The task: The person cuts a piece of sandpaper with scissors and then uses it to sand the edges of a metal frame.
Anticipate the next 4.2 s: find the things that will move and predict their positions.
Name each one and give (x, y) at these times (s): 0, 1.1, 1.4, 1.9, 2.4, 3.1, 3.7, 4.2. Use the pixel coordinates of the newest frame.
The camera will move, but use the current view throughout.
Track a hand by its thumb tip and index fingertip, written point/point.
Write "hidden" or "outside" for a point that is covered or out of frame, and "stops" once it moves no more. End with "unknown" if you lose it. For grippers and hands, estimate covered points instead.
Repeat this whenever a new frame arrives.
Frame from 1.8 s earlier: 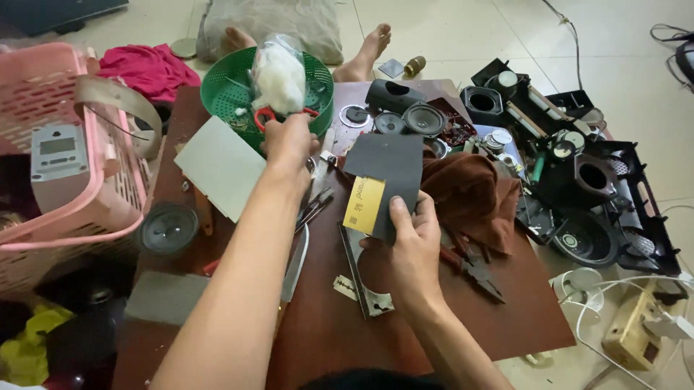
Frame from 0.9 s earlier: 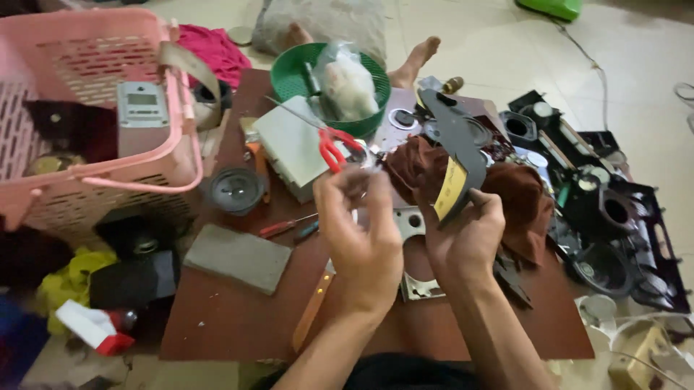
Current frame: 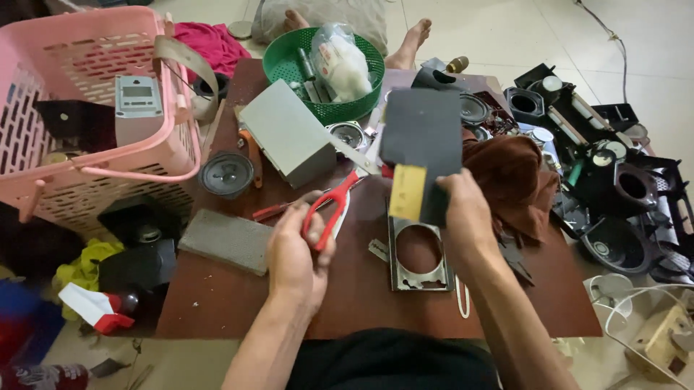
dark sandpaper sheet with yellow backing: (421, 149) (425, 184) (433, 187) (432, 185) (428, 189) (425, 187) (421, 187) (425, 177)
red-handled scissors: (342, 197) (370, 223) (381, 258) (384, 259) (393, 263) (393, 258) (391, 259) (384, 261)
left hand: (298, 205)/(315, 195) (363, 228)/(378, 216) (382, 281)/(396, 260) (410, 275)/(380, 284) (418, 283)/(385, 281) (416, 280)/(386, 287) (416, 277)/(384, 275) (413, 290)/(379, 292)
right hand: (449, 182)/(434, 183) (432, 217)/(440, 191) (449, 218)/(445, 195) (452, 198)/(446, 194) (440, 207)/(436, 200) (435, 214)/(431, 198) (434, 213)/(428, 198) (443, 203)/(438, 188)

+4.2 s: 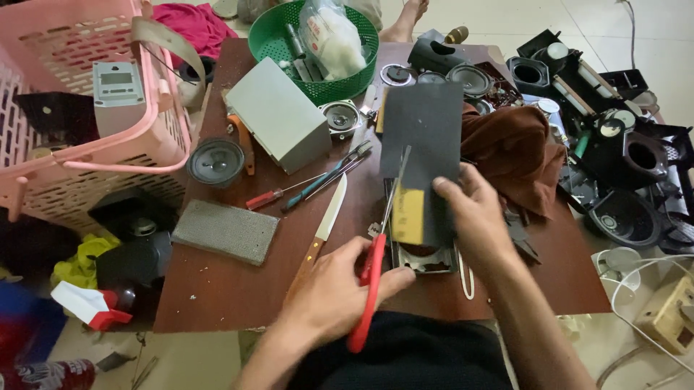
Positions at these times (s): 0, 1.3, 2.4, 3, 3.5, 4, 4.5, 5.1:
dark sandpaper sheet with yellow backing: (421, 157) (392, 177) (487, 112) (493, 113) stops
red-handled scissors: (378, 247) (346, 263) (331, 222) (335, 188) (323, 186) stops
metal frame with round cutout: (423, 256) (423, 256) (423, 256) (423, 256) (407, 206) (408, 207) (406, 199) (410, 198)
small piece of sandpaper: hidden hidden (403, 229) (403, 229) (400, 213) (398, 199) (404, 204) (407, 202)
left hand: (410, 276)/(376, 278) (362, 293)/(359, 287) (353, 246)/(322, 225) (324, 218)/(316, 201) (373, 217)/(367, 192) (388, 238)/(378, 196) (383, 242)/(375, 195) (387, 248)/(379, 198)
right hand: (440, 184)/(435, 169) (438, 181)/(430, 165) (505, 129)/(515, 113) (413, 227)/(417, 210) (398, 233)/(403, 224) (396, 202)/(407, 196) (387, 203)/(398, 207) (394, 202)/(402, 208)

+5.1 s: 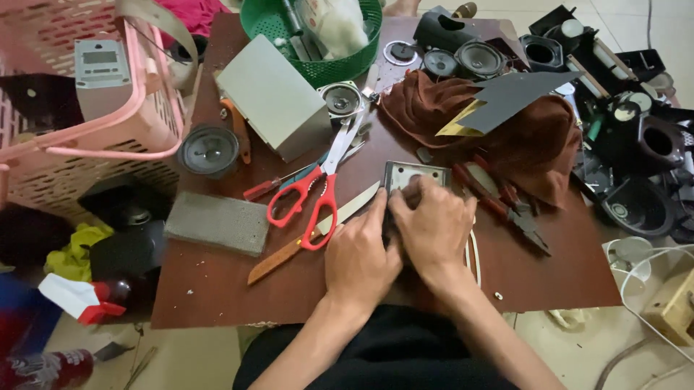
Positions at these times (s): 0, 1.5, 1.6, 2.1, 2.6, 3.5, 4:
small piece of sandpaper: (410, 194) (405, 193) (411, 185) (403, 196) (413, 181) (413, 189) (444, 206)
left hand: (389, 242)/(381, 190) (383, 237)/(377, 188) (385, 238)/(380, 191) (383, 237)/(377, 189) (388, 235)/(383, 189) (384, 231)/(380, 188) (375, 225)/(375, 188)
right hand: (396, 193)/(405, 200) (393, 192)/(404, 196) (397, 182)/(407, 185) (390, 195)/(403, 197) (401, 180)/(412, 183) (399, 185)/(411, 189) (422, 201)/(429, 207)

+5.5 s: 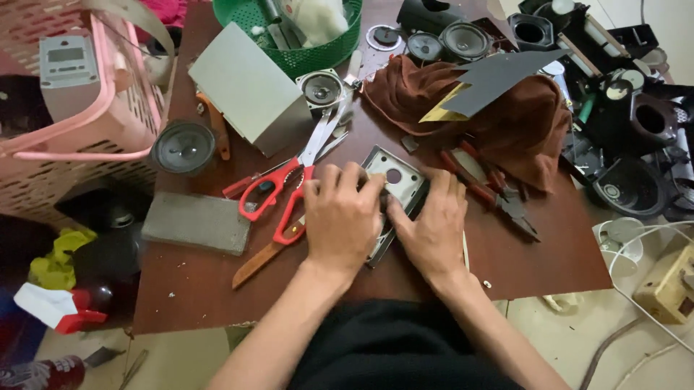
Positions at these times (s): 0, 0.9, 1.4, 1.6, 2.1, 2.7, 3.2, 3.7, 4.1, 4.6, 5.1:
metal frame with round cutout: (389, 200) (392, 187) (382, 189) (383, 187) (388, 189) (389, 193) (388, 210) (390, 200) (397, 207) (424, 193) (418, 162)
small piece of sandpaper: (385, 197) hidden hidden hidden hidden hidden (362, 184) (367, 191) (355, 190) (358, 191) (362, 193)
left hand: (375, 190)/(381, 180) (394, 190)/(396, 185) (397, 182)/(398, 185) (400, 185)/(401, 182) (400, 192)/(399, 188) (390, 200)/(391, 188) (364, 190)/(365, 185) (373, 198)/(373, 191) (363, 192)/(362, 188) (363, 196)/(362, 193) (369, 194)/(366, 199)
right hand: (387, 202)/(419, 172) (392, 198)/(422, 173) (397, 201)/(423, 181) (398, 198)/(421, 174) (396, 197)/(423, 174) (390, 208)/(419, 174) (403, 213)/(431, 178) (388, 231)/(429, 180) (429, 207)/(437, 197) (447, 170)/(456, 153) (507, 148)/(471, 155)

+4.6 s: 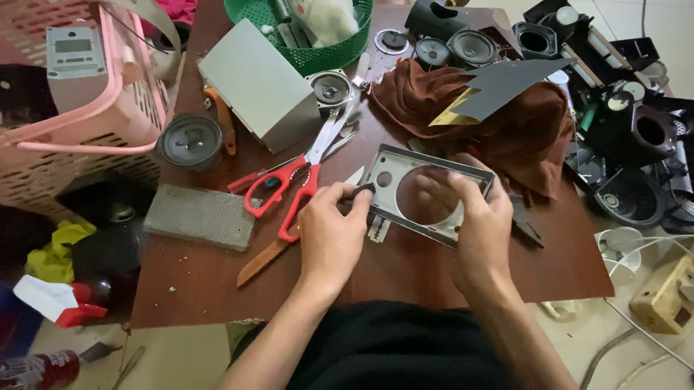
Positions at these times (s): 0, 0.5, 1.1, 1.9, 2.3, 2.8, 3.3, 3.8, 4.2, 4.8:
metal frame with round cutout: (426, 195) (421, 165) (423, 155) (394, 150) (391, 153) (394, 148) (387, 154) (387, 153) (391, 155) (397, 146)
small piece of sandpaper: (361, 192) (364, 194) (372, 182) (375, 202) (378, 202) (381, 196) (376, 200) (376, 202) (379, 202) (391, 194)
left hand: (366, 196)/(365, 194) (371, 195)/(368, 200) (376, 183)/(375, 185) (370, 187)/(370, 187) (360, 213)/(370, 204) (369, 204)/(379, 195) (374, 203)/(369, 195) (369, 194)/(369, 191) (353, 218)/(372, 198) (376, 211)/(379, 187)
right hand: (450, 173)/(458, 156) (510, 153)/(474, 159) (389, 198)/(403, 190) (387, 190)/(398, 184) (388, 187)/(398, 186) (390, 181)/(400, 177) (382, 188)/(396, 175) (384, 186)/(396, 178) (388, 186)/(400, 178) (404, 186)/(414, 187)

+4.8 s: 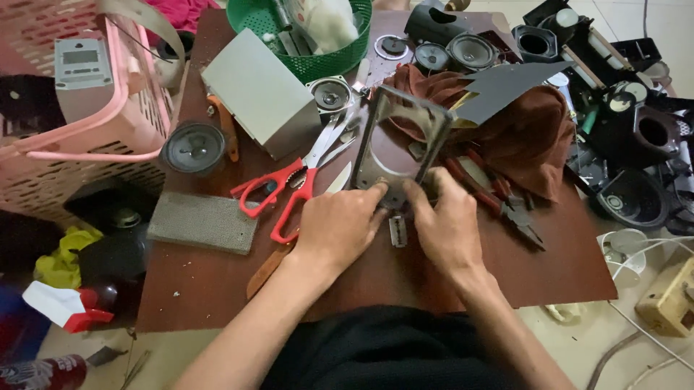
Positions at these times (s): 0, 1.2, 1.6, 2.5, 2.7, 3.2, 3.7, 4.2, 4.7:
metal frame with round cutout: (397, 147) (383, 151) (388, 152) (390, 149) (390, 152) (395, 140) (400, 138) (397, 133) (396, 135)
small piece of sandpaper: (390, 195) (398, 189) (395, 194) (364, 201) (356, 205) (369, 206) (369, 206) (369, 206) hidden
knife with wooden handle: (280, 256) (280, 256) (280, 256) (280, 256) (280, 256) (280, 256) (296, 246) (295, 205) (300, 208)
left hand: (376, 212)/(379, 188) (392, 197)/(400, 190) (366, 212)/(400, 186) (363, 203)/(371, 197) (358, 205)/(367, 202) (357, 206)/(355, 203) (343, 207)/(347, 204) (368, 177)/(369, 179) (375, 179)/(372, 183)
right hand: (404, 187)/(414, 188) (408, 186)/(413, 192) (409, 187)/(415, 194) (409, 185)/(414, 190) (412, 182)/(416, 187) (420, 175)/(424, 172) (426, 174)/(426, 168) (422, 170)/(420, 161) (418, 173)/(417, 163)

